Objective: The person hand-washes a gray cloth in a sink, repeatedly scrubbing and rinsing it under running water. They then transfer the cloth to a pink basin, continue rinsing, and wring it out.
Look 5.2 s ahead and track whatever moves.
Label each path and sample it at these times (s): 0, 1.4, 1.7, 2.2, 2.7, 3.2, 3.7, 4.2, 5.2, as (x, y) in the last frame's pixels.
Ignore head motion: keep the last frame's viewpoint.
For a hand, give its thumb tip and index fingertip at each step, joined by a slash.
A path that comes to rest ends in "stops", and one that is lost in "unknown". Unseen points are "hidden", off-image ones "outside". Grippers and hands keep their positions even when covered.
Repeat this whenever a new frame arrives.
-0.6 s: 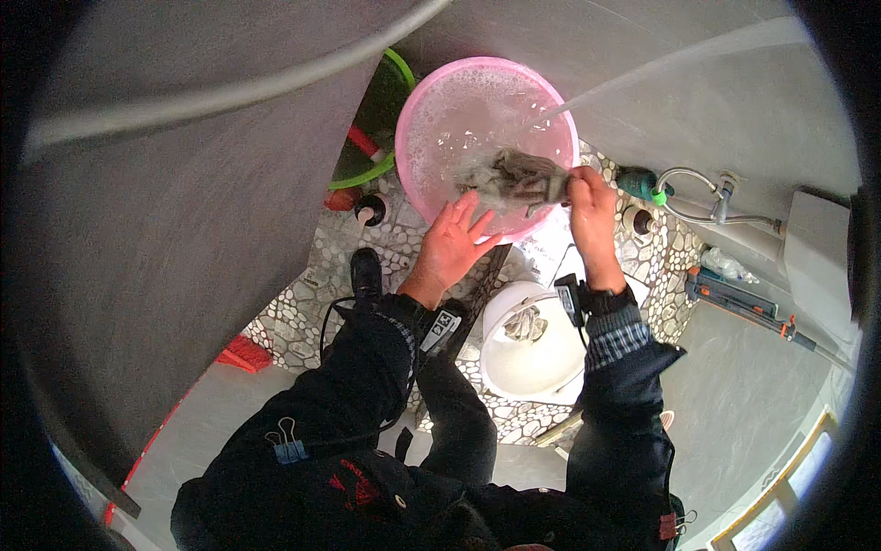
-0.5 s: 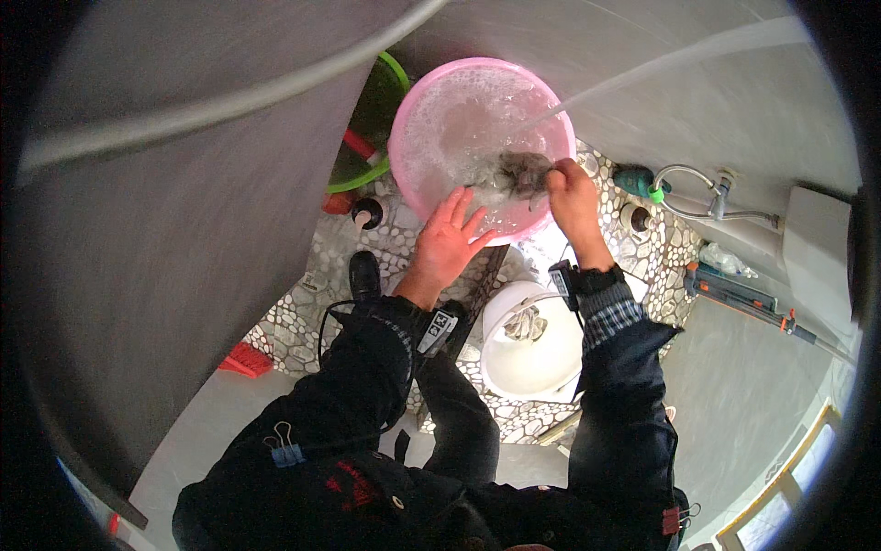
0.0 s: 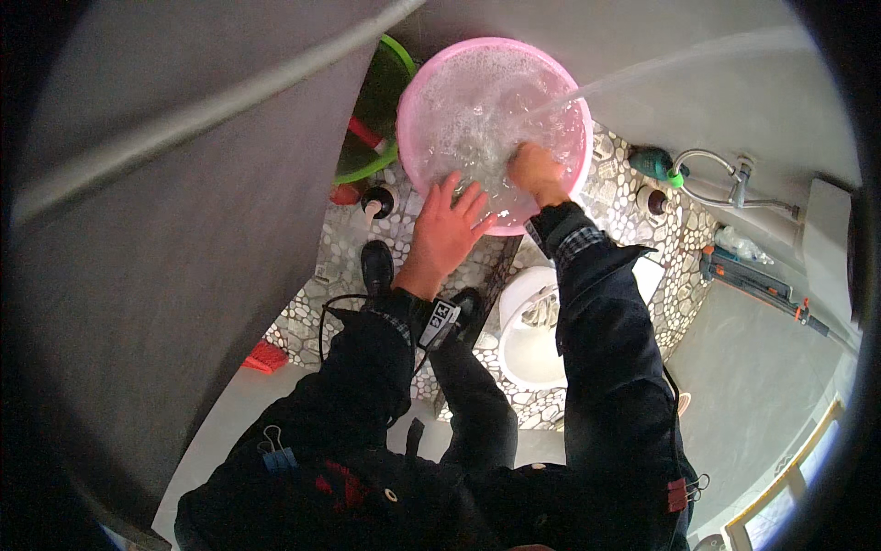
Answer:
gray cloth: (485, 154) (504, 157) (488, 152) (470, 168) (458, 166) (489, 153) (474, 164) (465, 150) (491, 132)
left hand: (433, 184)/(461, 170) (437, 154)/(431, 131) (437, 159)/(437, 144) (434, 149)/(468, 133) (449, 159)/(459, 147) (425, 151)/(412, 132) (431, 160)/(457, 155) (435, 177)/(463, 158) (428, 154)/(436, 148)
right hand: (513, 160)/(513, 148) (572, 147)/(587, 136) (518, 162)/(522, 128) (480, 223)/(479, 194) (451, 166)/(466, 163) (521, 160)/(528, 133) (500, 172)/(492, 160) (444, 200)/(455, 178) (495, 173)/(498, 162)

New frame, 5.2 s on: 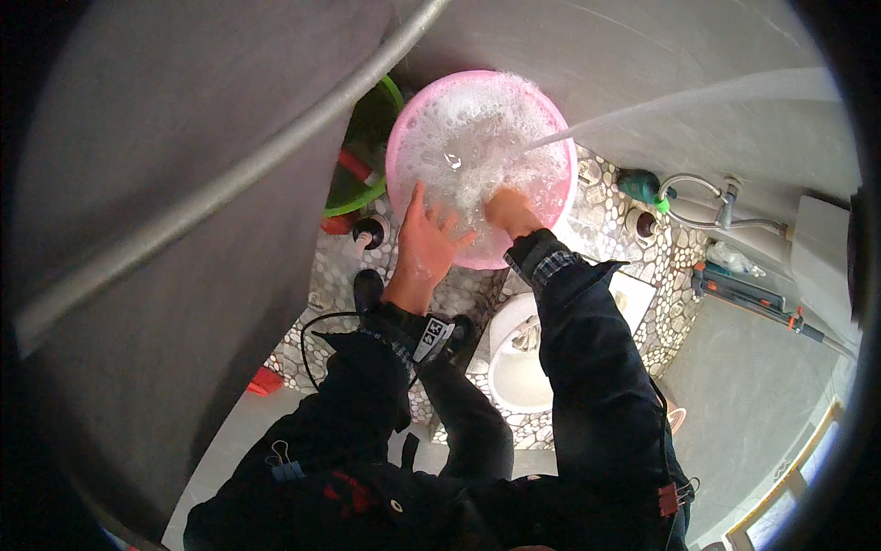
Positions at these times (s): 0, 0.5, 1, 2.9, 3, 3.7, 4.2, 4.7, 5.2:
gray cloth: (479, 163) (466, 201) (454, 193) (475, 206) (480, 203) (470, 176) (436, 214) (483, 205) (464, 189)
left hand: (415, 190)/(424, 182) (430, 196)/(463, 184) (435, 201)/(452, 192) (440, 190)/(447, 182) (435, 188)/(442, 177) (409, 192)/(412, 185) (444, 205)/(455, 187) (441, 191)/(451, 175) (423, 189)/(422, 172)
right hand: (483, 203)/(486, 192) (472, 247)/(465, 209) (438, 199)/(452, 195) (503, 171)/(509, 180) (514, 171)/(518, 178) (498, 185)/(489, 178) (433, 239)/(455, 222) (515, 167)/(525, 183) (489, 211)/(487, 189)

